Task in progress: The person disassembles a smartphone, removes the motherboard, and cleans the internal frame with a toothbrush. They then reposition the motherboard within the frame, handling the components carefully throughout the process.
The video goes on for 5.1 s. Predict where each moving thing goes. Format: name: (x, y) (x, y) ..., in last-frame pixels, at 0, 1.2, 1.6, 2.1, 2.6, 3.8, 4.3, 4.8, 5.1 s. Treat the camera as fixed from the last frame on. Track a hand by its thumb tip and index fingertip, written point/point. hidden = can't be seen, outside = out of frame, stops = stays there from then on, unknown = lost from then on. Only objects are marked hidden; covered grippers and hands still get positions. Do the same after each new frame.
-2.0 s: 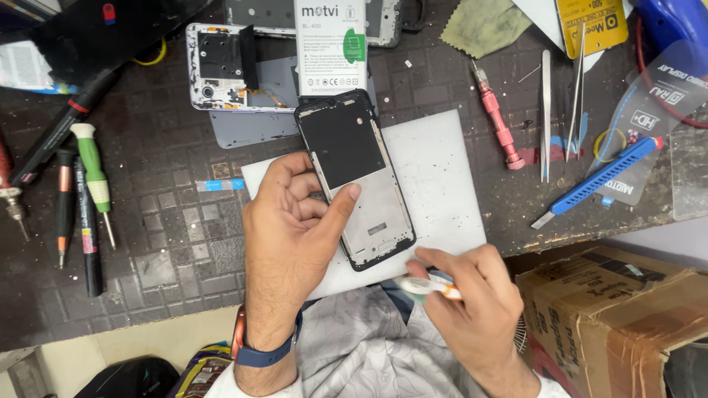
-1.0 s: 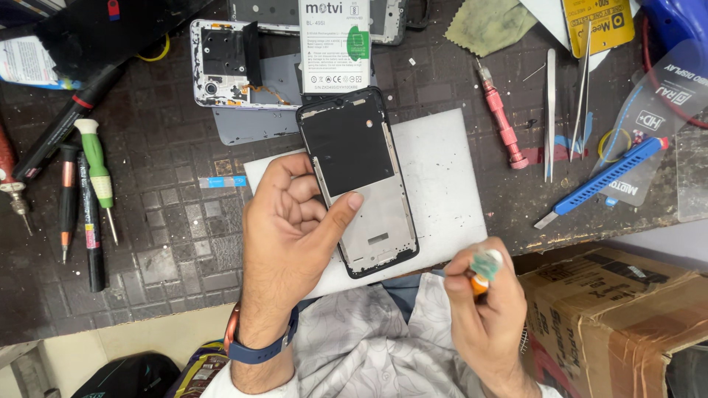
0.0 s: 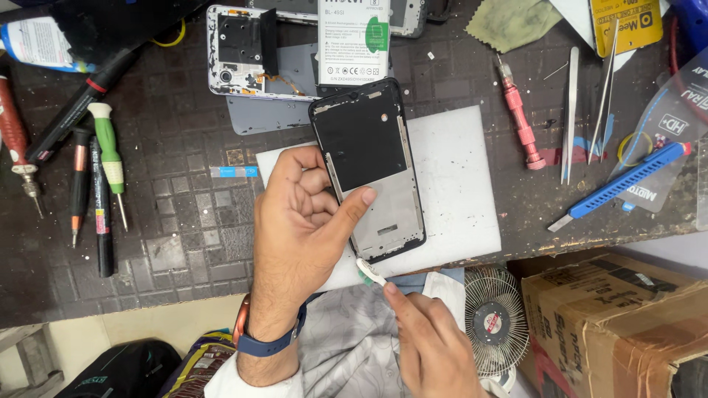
black and silver phone frame: (370, 172) (382, 182) (381, 179) (382, 178) (380, 177) (413, 184) (378, 204) (357, 196) (358, 193)
orange and white toothbrush: (415, 310) (487, 251) (498, 253) (493, 253) (512, 262) (531, 108) (481, 244) (451, 281) (476, 282)
left hand: (366, 191)/(339, 163) (378, 205)/(351, 169) (378, 203)/(351, 167) (378, 201)/(352, 168) (377, 200)/(353, 165) (394, 240)/(375, 191) (329, 181)/(290, 146) (352, 185)/(304, 129) (352, 180)/(308, 129)
right hand: (408, 323)/(395, 289) (467, 278)/(420, 249) (470, 280)/(426, 246) (465, 275)/(422, 246) (499, 293)/(460, 250) (465, 105)/(475, 91) (450, 240)/(489, 191) (432, 278)/(452, 239) (472, 286)/(479, 257)

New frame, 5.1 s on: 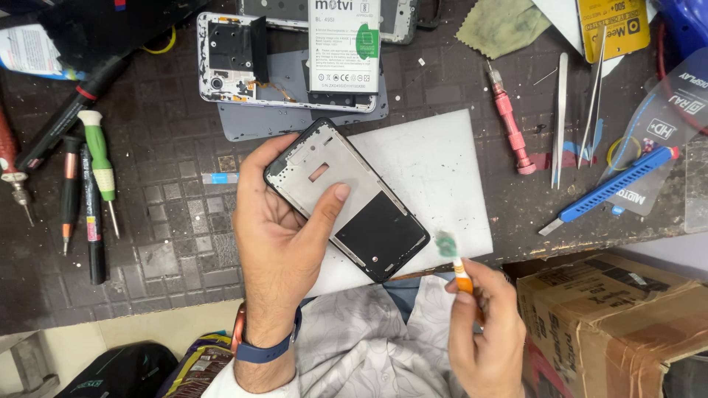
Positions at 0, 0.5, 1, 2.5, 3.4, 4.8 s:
orange and white toothbrush: (466, 287) (460, 285) (432, 309) (432, 314) (452, 328) (443, 281)
right hand: (462, 291)/(469, 263) (455, 294)/(459, 273) (424, 315)/(427, 298) (429, 320)/(428, 302) (443, 327)/(450, 315) (441, 293)/(436, 268)

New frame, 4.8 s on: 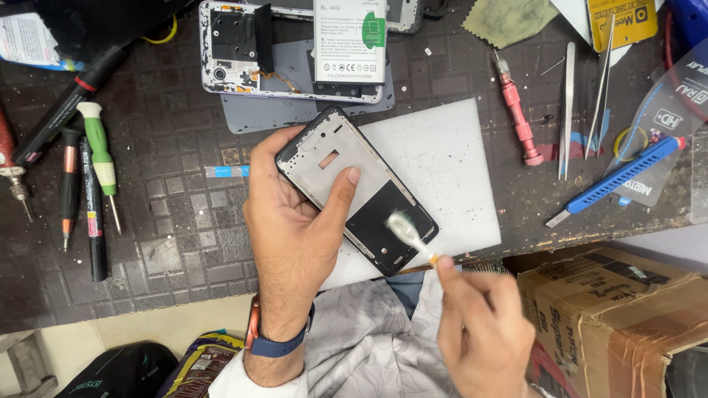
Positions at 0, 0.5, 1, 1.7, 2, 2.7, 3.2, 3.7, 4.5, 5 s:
orange and white toothbrush: (448, 274) (452, 256) (454, 253) (455, 248) (486, 254) (473, 256) (431, 295) (434, 301) (382, 308) (384, 315)
right hand: (446, 286)/(442, 261) (462, 271)/(451, 241) (463, 270)/(454, 239) (461, 268)/(455, 240) (478, 262)/(489, 230) (467, 263)/(479, 223) (423, 277)/(410, 211) (425, 281)/(410, 217) (377, 289)/(351, 228) (378, 297)/(356, 226)

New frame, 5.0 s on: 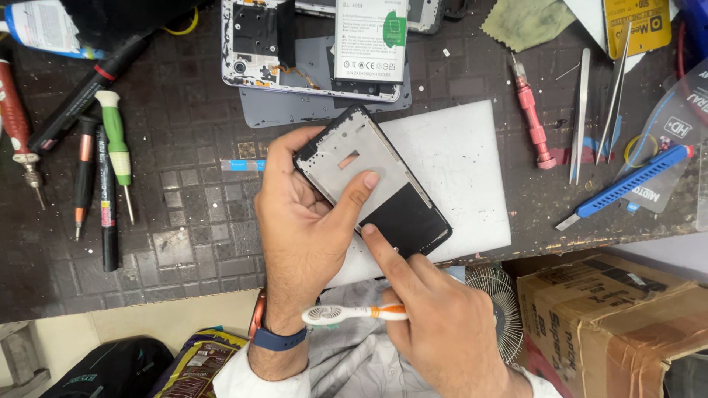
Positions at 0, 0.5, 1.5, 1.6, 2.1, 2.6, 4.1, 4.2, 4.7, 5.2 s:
black and silver phone frame: (373, 188) (372, 187) (368, 192) (369, 193) (370, 201) (467, 239) (408, 214) (406, 203) (430, 205) (421, 200)
orange and white toothbrush: (396, 313) (396, 310) (447, 313) (440, 301) (449, 302) (541, 257) (500, 269) (502, 269) (589, 184) (609, 139)
green motherboard with copper foil: hidden hidden hidden hidden hidden hidden (472, 221) (473, 204) (508, 197) (487, 188)
left hand: (370, 175)/(328, 131) (369, 176)/(327, 130) (366, 178)/(323, 136) (366, 179)/(323, 138) (364, 177)/(324, 141) (244, 185)/(323, 173) (323, 167)/(322, 151) (323, 166)/(320, 150) (332, 188)/(325, 168) (336, 189)/(329, 173)
right hand: (390, 296)/(371, 223) (388, 298)/(373, 226) (404, 290)/(463, 230) (401, 291)/(462, 218) (394, 287)/(451, 216) (559, 306)/(449, 260) (545, 240)/(460, 288) (558, 257)/(457, 258) (596, 217)/(626, 161) (442, 253)/(523, 214)

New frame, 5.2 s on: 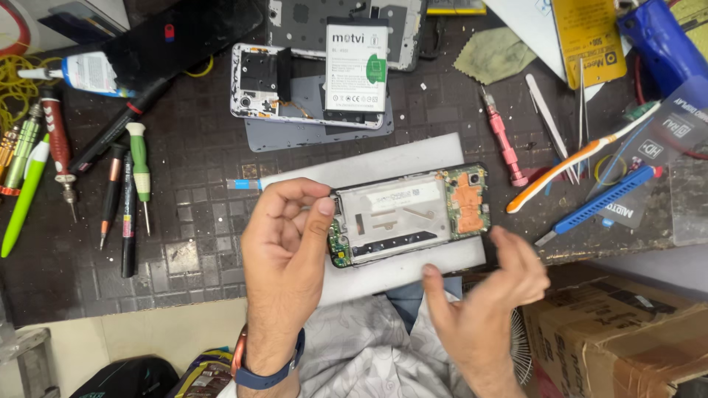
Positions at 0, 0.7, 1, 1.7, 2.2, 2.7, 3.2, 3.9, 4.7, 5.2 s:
black and silver phone frame: (408, 214) (411, 230) (408, 227) (396, 215) (403, 224) stops
white foam pad: (372, 220) (372, 220) (372, 220) (379, 200) (385, 201) stops
green motherboard with copper foil: (466, 202) (461, 219) (461, 219) (449, 215) (457, 218) stops
left hand: (329, 204)/(324, 190) (341, 219)/(329, 199) (306, 246)/(276, 214) (319, 253)/(314, 176) (327, 262)/(318, 180) (347, 272)/(331, 191) (348, 270)/(336, 201) (351, 268)/(339, 203) (352, 266)/(342, 200) (358, 268)/(347, 208)
right hand: (431, 264)/(502, 226) (429, 263)/(491, 213) (428, 262)/(489, 213) (438, 262)/(477, 211) (442, 261)/(485, 211) (448, 261)/(489, 212) (447, 261)/(489, 212) (443, 260)/(488, 213) (486, 247)/(488, 212) (481, 251)/(487, 214)

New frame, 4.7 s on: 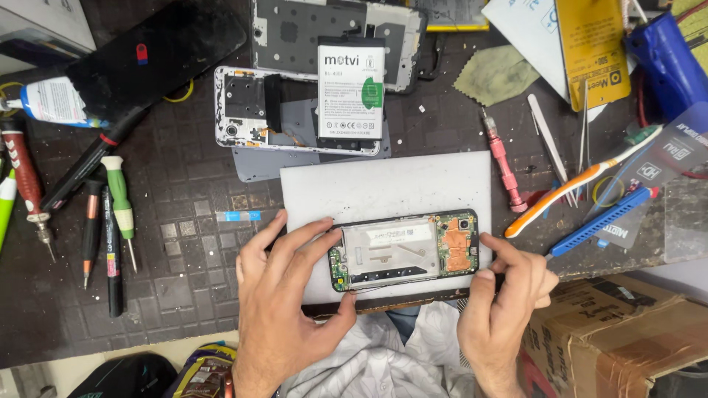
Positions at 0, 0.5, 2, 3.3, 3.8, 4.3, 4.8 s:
left hand: (348, 300)/(336, 234) (354, 302)/(341, 243) (321, 264)/(303, 240) (323, 267)/(314, 244) stops
right hand: (484, 274)/(485, 239) (479, 278)/(485, 241) (436, 268)/(476, 229) (432, 259)/(470, 212) (433, 261)/(450, 213) (437, 261)/(468, 223) (453, 271)/(481, 212)

